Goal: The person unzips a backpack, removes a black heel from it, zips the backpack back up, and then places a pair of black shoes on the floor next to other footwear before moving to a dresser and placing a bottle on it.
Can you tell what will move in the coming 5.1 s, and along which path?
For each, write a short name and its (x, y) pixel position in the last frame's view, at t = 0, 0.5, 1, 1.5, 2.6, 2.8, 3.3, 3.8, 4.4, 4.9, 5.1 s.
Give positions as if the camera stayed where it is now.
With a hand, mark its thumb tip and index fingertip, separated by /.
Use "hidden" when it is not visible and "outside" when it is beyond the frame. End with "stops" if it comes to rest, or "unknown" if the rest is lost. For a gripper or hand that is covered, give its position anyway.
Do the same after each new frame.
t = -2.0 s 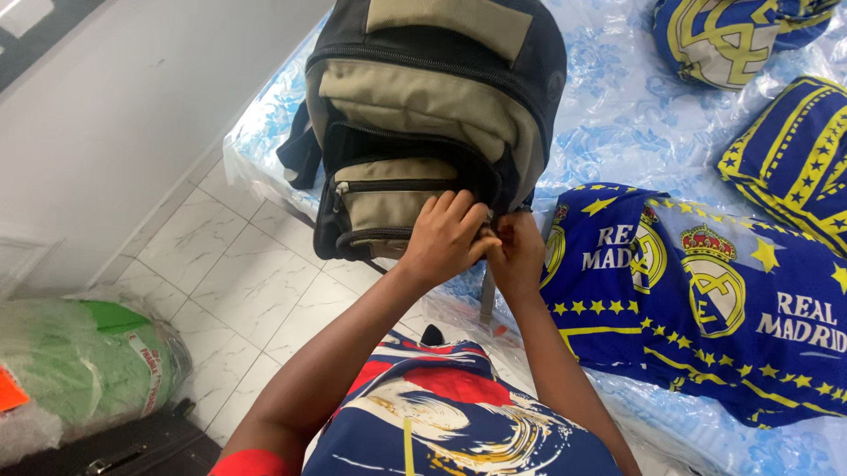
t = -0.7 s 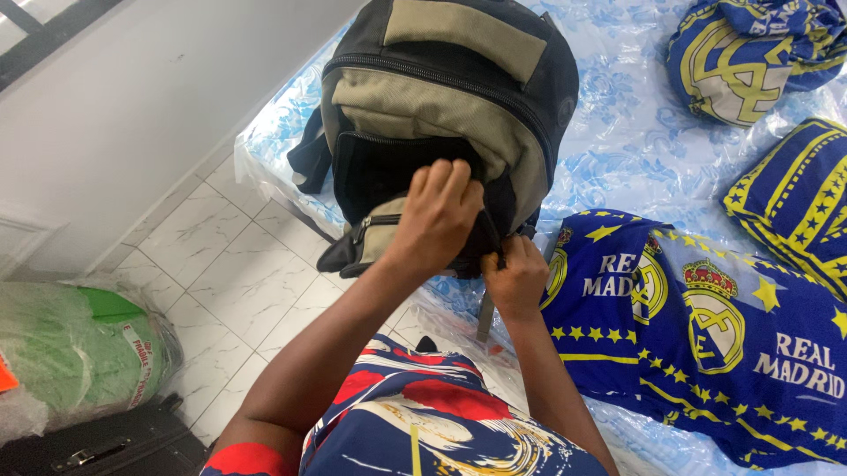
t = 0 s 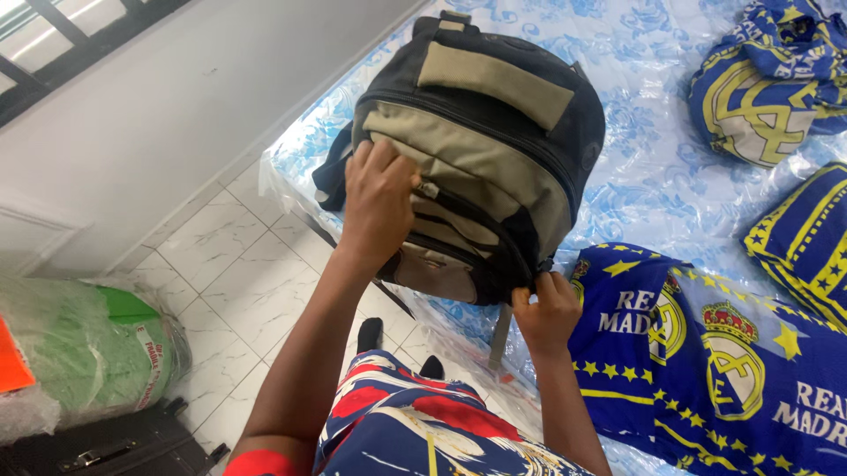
black and khaki backpack: (474, 165) (460, 150) (459, 155) (495, 162) (475, 173) (485, 175) (492, 177) (490, 181) (469, 178) (437, 194) (440, 213)
left hand: (412, 171)/(415, 177) (402, 198)/(403, 199) (343, 187)/(341, 191) (363, 255)/(364, 261) (374, 199)/(376, 194) (375, 219)/(382, 209) (373, 223)/(374, 223) (366, 221)/(366, 223) (368, 195)/(370, 196) (351, 199)/(351, 199) (349, 230)/(348, 226)
right hand: (527, 283)/(532, 283) (433, 220)/(433, 204) (472, 215)/(461, 209) (501, 221)/(485, 209) (504, 153)/(499, 113) (522, 151)/(516, 95) (516, 139)/(511, 100) (532, 128)/(524, 95) (537, 131)/(520, 104) (496, 149)/(483, 123) (504, 168)/(483, 136)

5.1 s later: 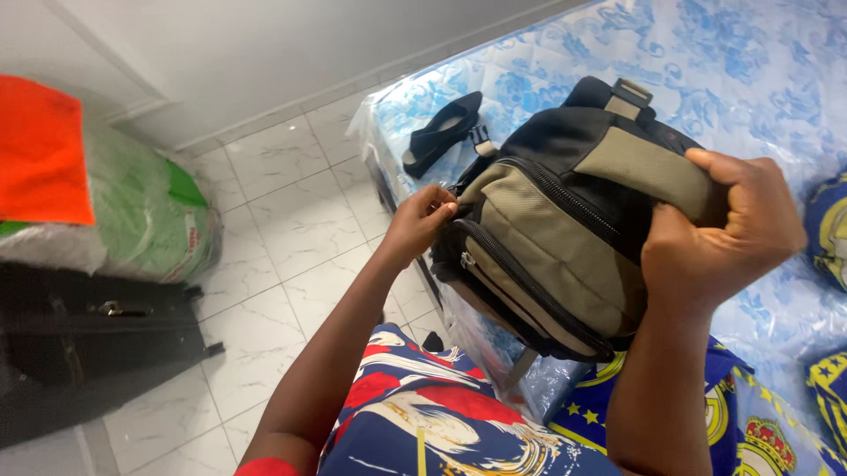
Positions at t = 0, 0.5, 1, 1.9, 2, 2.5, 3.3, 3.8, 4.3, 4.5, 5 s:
black and khaki backpack: (569, 225) (515, 251) (309, 344) (129, 454) (122, 455) outside outside (101, 458) (93, 458) stops
left hand: (453, 203)/(451, 199) (376, 274)/(379, 272) (157, 452)/(172, 441) outside outside outside outside outside outside outside outside
right hand: (686, 211)/(686, 171) (579, 264)/(572, 244) (194, 440)/(150, 456) outside outside outside outside outside/(18, 471) outside/(6, 468) outside outside

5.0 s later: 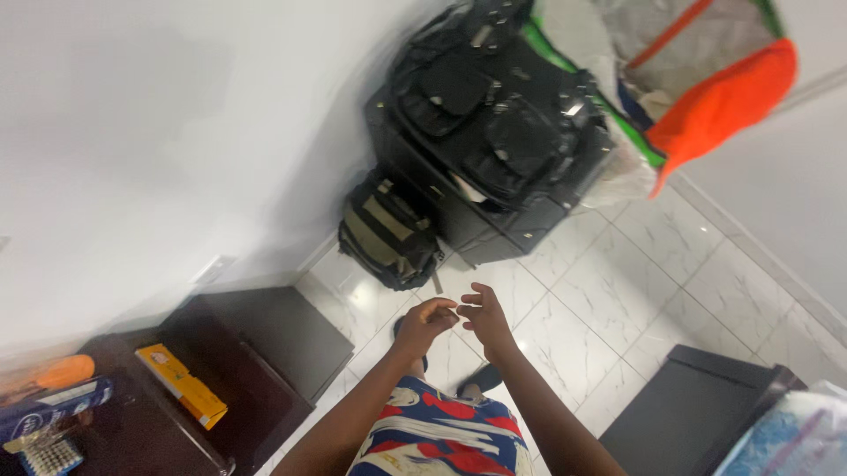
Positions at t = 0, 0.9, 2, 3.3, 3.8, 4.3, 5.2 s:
left hand: (451, 319)/(453, 307) (705, 420)/(704, 422) outside outside outside outside outside
right hand: (463, 307)/(473, 285) (719, 428)/(710, 396) outside outside outside outside outside

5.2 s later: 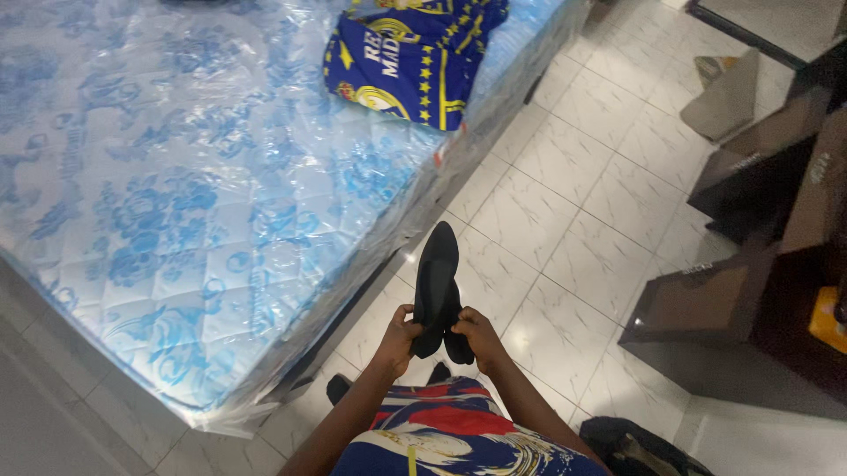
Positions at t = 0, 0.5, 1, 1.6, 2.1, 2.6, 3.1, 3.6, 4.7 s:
black pointed shoe: (434, 286) (547, 269) (620, 208) (631, 147) (682, 100) (714, 63) outside outside outside
black pointed shoe: (454, 315) (558, 309) (624, 257) (675, 190) (725, 128) (748, 91) (756, 22) outside outside
left hand: (425, 329)/(422, 310) (519, 300)/(519, 285) (587, 231)/(588, 222) (608, 166)/(605, 163) (669, 117)/(658, 117) (698, 83)/(689, 82) (711, 12)/(706, 15) outside outside
right hand: (455, 329)/(458, 326) (553, 331)/(559, 328) (628, 276)/(637, 271) (686, 205)/(692, 206) (742, 137)/(743, 137) (769, 97)/(765, 100) (773, 25)/(766, 28) outside outside

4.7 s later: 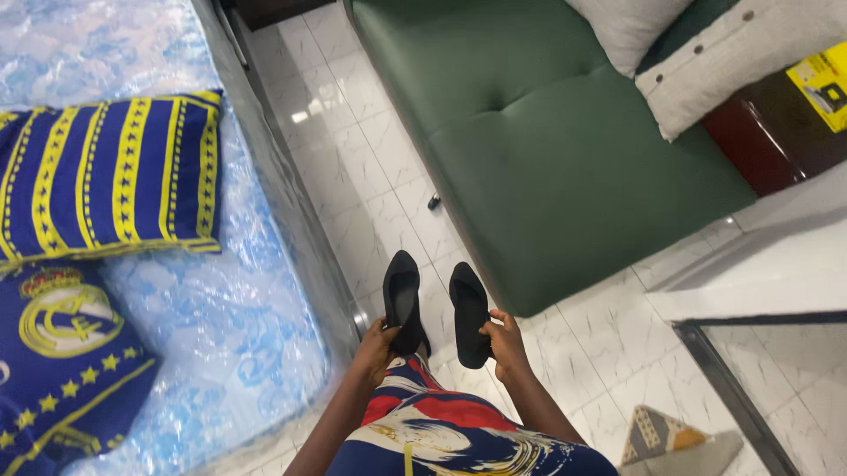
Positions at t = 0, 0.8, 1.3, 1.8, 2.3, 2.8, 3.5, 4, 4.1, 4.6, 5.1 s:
black pointed shoe: (401, 301) (375, 193) (365, 100) (340, 65) outside outside outside outside outside outside outside
black pointed shoe: (470, 313) (425, 187) (412, 96) (394, 58) outside outside outside outside outside outside outside
left hand: (399, 326)/(400, 316) (373, 213)/(372, 208) (367, 118)/(366, 117) (344, 77)/(345, 80) outside/(284, 4) outside outside outside outside outside outside
right hand: (484, 328)/(489, 311) (440, 197)/(447, 187) (425, 98)/(428, 93) (404, 55)/(407, 54) outside outside outside outside outside outside outside

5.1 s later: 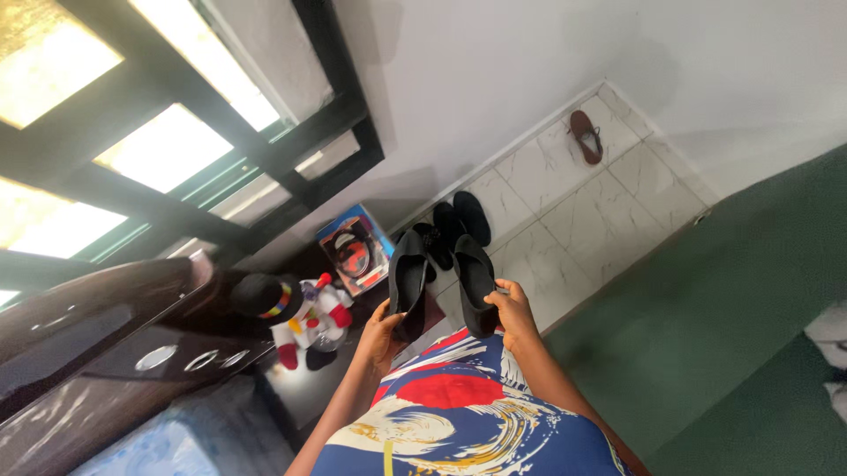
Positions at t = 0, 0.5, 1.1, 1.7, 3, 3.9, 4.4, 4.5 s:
black pointed shoe: (408, 284) (502, 195) (535, 129) (544, 70) (540, 120) (513, 166) (505, 195) (504, 199)
black pointed shoe: (475, 284) (558, 201) (592, 131) (594, 61) (570, 85) (526, 148) (520, 178) (517, 182)
left hand: (403, 315)/(402, 297) (499, 220)/(494, 206) (533, 147)/(530, 141) (547, 86)/(541, 86) (578, 132)/(550, 139) (543, 180)/(524, 182) (531, 210)/(513, 209) (530, 214)/(515, 214)
right hand: (490, 297)/(495, 280) (573, 209)/(573, 198) (610, 134)/(607, 132) (614, 60)/(608, 60) (590, 75)/(581, 81) (542, 144)/(532, 142) (535, 175)/(528, 173) (532, 178)/(525, 175)

